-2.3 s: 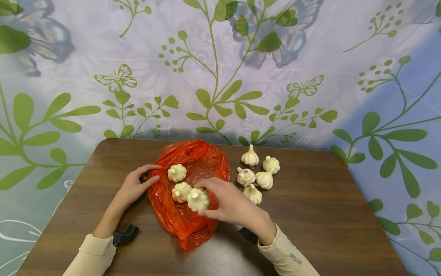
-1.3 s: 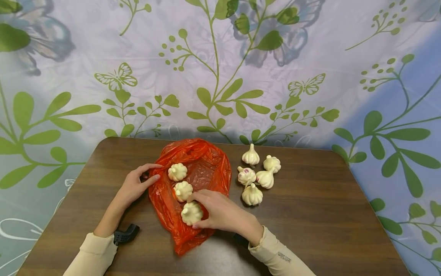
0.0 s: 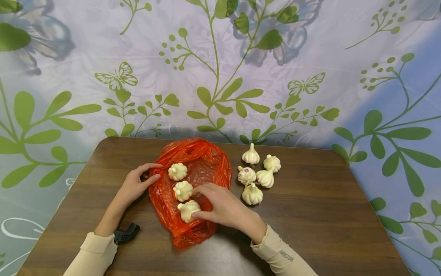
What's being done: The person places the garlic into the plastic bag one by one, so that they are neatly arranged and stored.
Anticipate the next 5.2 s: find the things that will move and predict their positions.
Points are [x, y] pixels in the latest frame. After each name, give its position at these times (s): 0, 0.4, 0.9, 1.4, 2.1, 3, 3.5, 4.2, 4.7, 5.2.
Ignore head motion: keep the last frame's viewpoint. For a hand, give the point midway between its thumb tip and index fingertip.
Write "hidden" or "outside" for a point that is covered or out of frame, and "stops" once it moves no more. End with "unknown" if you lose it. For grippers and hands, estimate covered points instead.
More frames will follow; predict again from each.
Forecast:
white garlic bulb: [252, 195] [252, 195] [252, 195] [252, 195] [252, 195] [250, 197] [251, 199] [241, 192] [221, 183] [207, 191]
right hand: [195, 205] [203, 193] [224, 184] [250, 184] [260, 193] [255, 199] [254, 201] [245, 194] [225, 186] [211, 192]

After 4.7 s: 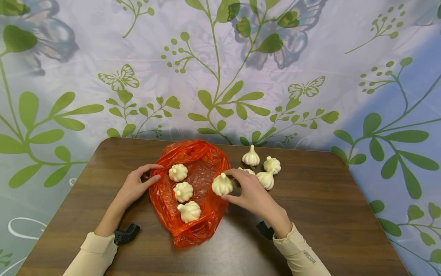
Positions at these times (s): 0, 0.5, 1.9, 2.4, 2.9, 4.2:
white garlic bulb: [222, 185] [208, 192] stops
right hand: [225, 187] [211, 194] [208, 198] [209, 195] [217, 184] [271, 177]

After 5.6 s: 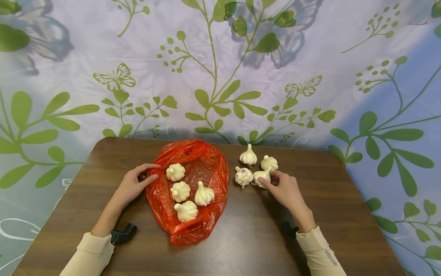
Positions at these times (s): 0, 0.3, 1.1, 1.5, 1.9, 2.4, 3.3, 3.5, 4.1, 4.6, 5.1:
white garlic bulb: [262, 178] [262, 177] [266, 177] [268, 173] [267, 166] [255, 162] [216, 164] [212, 166] [203, 169] [201, 170] [197, 176]
right hand: [267, 180] [267, 183] [270, 179] [273, 173] [272, 168] [259, 164] [219, 165] [214, 166] [206, 168] [204, 170] [202, 175]

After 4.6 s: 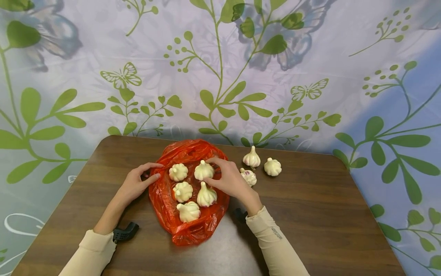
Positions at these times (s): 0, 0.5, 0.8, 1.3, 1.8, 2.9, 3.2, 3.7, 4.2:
white garlic bulb: [204, 171] [200, 176] stops
right hand: [207, 171] [205, 176] [204, 178] [202, 174] [203, 176] [211, 162] [223, 160] [249, 157] [277, 152]

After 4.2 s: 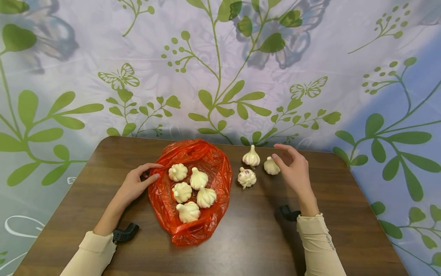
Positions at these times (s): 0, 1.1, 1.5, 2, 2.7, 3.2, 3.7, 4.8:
white garlic bulb: [271, 166] [272, 165] [273, 166] [274, 162] [271, 157] [261, 153] [243, 150] [205, 154]
right hand: [277, 151] [274, 164] [276, 166] [277, 161] [274, 156] [264, 153] [245, 150] [208, 154]

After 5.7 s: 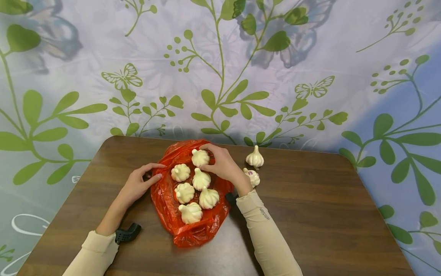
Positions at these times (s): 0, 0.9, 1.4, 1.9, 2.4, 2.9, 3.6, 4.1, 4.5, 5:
right hand: [202, 157] [200, 161] [199, 162] [202, 158] [211, 157] [226, 157] [250, 152] [264, 147] [261, 153] [257, 159]

